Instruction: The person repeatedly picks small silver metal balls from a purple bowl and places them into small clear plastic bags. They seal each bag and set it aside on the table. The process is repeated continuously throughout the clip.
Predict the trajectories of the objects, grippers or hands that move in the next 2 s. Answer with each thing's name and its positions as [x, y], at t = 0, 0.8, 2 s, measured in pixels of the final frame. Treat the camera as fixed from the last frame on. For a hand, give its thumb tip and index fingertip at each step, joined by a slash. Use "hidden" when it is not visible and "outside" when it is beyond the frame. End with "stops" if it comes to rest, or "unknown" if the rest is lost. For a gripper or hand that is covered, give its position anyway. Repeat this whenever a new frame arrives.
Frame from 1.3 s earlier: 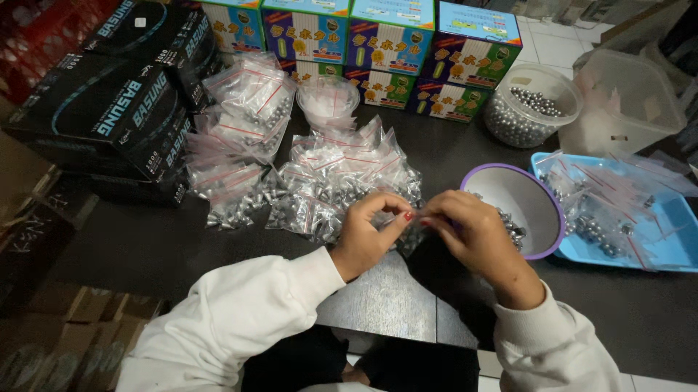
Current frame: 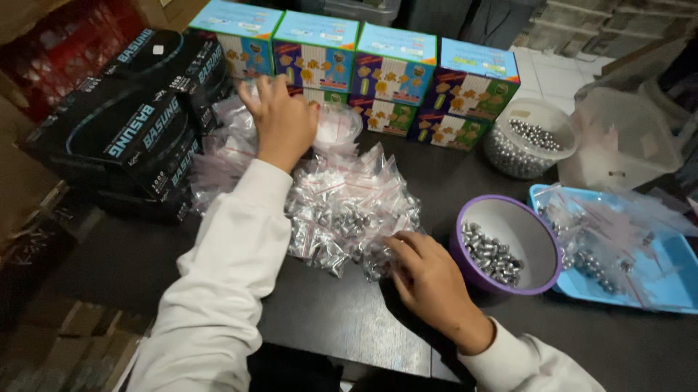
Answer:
small clear bag of metal balls: [382, 259] [382, 257] [366, 267]
left hand: [316, 106]/[302, 115] [306, 124]/[311, 115] [328, 129]/[307, 116]
right hand: [390, 267]/[384, 238] [375, 271]/[407, 219] [341, 266]/[373, 189]

